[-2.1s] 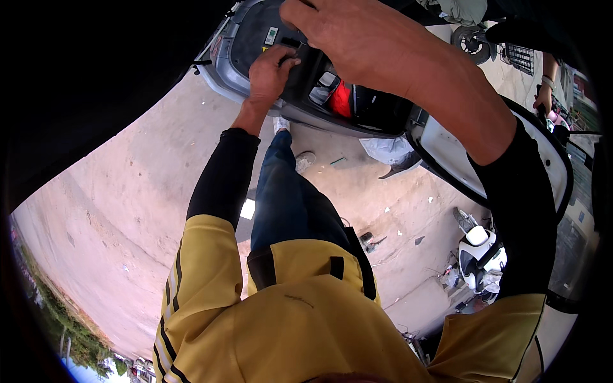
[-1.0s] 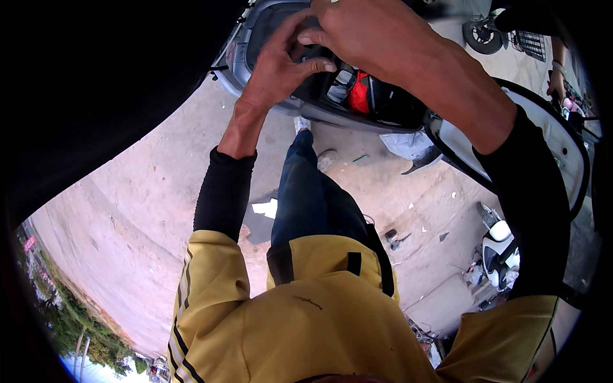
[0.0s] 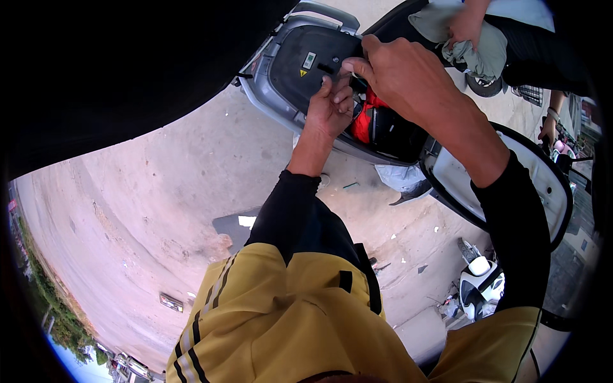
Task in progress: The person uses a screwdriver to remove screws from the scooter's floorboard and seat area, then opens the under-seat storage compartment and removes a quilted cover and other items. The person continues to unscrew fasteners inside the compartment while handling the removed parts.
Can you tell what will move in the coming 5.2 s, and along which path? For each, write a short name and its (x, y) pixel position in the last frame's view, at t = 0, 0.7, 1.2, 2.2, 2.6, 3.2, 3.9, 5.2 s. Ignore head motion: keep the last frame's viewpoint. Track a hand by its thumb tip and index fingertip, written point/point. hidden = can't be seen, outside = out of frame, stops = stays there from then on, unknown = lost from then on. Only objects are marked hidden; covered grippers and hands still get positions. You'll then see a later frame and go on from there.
long screwdriver with dark green handle: (352, 74) (353, 75) (353, 72) (349, 73) (350, 73) (358, 73) (354, 79) (382, 70)
right hand: (362, 75)/(375, 61) (363, 72)/(373, 57) (360, 75)/(371, 60) (350, 78)/(347, 53) (367, 70)/(372, 55) (365, 77)/(366, 52) (376, 89)/(372, 71) (413, 87)/(399, 65)

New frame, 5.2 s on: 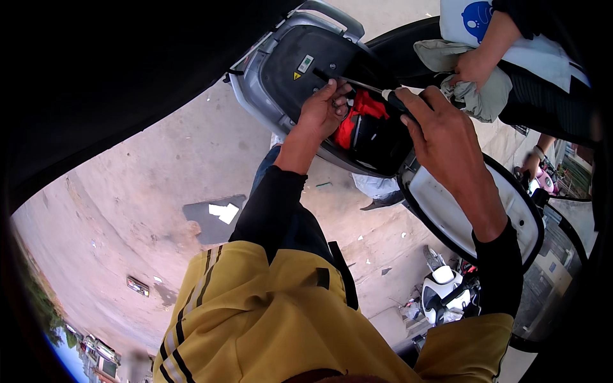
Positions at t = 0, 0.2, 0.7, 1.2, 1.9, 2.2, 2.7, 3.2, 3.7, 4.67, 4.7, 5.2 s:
long screwdriver with dark green handle: (383, 93) (388, 91) (387, 83) (371, 62) (408, 169) (414, 199) (390, 200) (389, 184) (387, 182) (390, 171) stops
left hand: (330, 77)/(342, 82) (348, 70)/(355, 75) (342, 66)/(350, 72) (333, 82)/(333, 81) (328, 128)/(333, 130) (348, 147)/(352, 148) (361, 146)/(358, 149) (357, 139)/(357, 141) (353, 138)/(353, 141) (355, 147)/(354, 148) (355, 148)/(354, 149) (359, 152)/(361, 150)
right hand: (412, 117)/(403, 92) (416, 114)/(405, 89) (419, 110)/(403, 83) (394, 71)/(390, 53) (390, 80)/(399, 81) (422, 221)/(419, 213) (392, 216)/(392, 213) (391, 198)/(392, 196) (392, 195)/(392, 194) (389, 186)/(392, 176) (388, 185)/(392, 175) (392, 181)/(398, 171)

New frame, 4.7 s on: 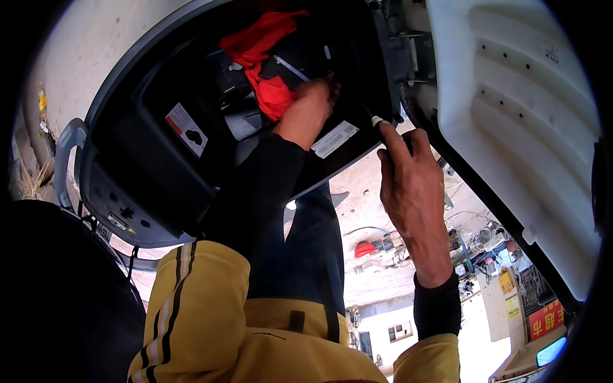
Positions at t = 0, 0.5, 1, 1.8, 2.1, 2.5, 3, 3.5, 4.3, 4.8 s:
long screwdriver with dark green handle: (374, 119) (376, 108) (374, 94) (362, 104) (360, 95) (357, 102) (357, 94) (368, 103) (356, 103) (363, 99)
left hand: (329, 75)/(331, 77) (336, 80)/(337, 74) (338, 72)/(342, 71) (343, 79)/(352, 83) (343, 76)/(351, 82) (347, 77)/(353, 83) (346, 75)/(352, 78) (354, 78)/(361, 83) (313, 70)/(314, 61) (326, 80)/(326, 76)
right hand: (389, 152)/(384, 127) (392, 139)/(389, 111) (392, 119)/(389, 96) (378, 141)/(373, 115) (366, 113)/(381, 91) (367, 132)/(374, 94) (377, 125)/(363, 92) (379, 117)/(391, 113) (367, 129)/(374, 104) (372, 126)/(379, 107)

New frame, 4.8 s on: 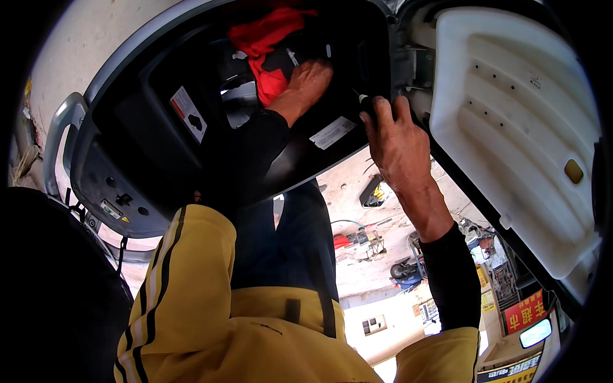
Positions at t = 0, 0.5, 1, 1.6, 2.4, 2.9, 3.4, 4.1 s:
left hand: (321, 76)/(321, 72) (322, 79)/(323, 73) (316, 77)/(317, 74) (321, 77)/(321, 73) (326, 78)/(332, 89) (338, 73)/(340, 80) stops
right hand: (369, 123)/(376, 106) (371, 111)/(382, 98) (370, 113)/(383, 101) (363, 115)/(373, 99) (371, 115)/(384, 106) (368, 122)/(376, 98) (369, 110)/(382, 102) (372, 114)/(381, 102)

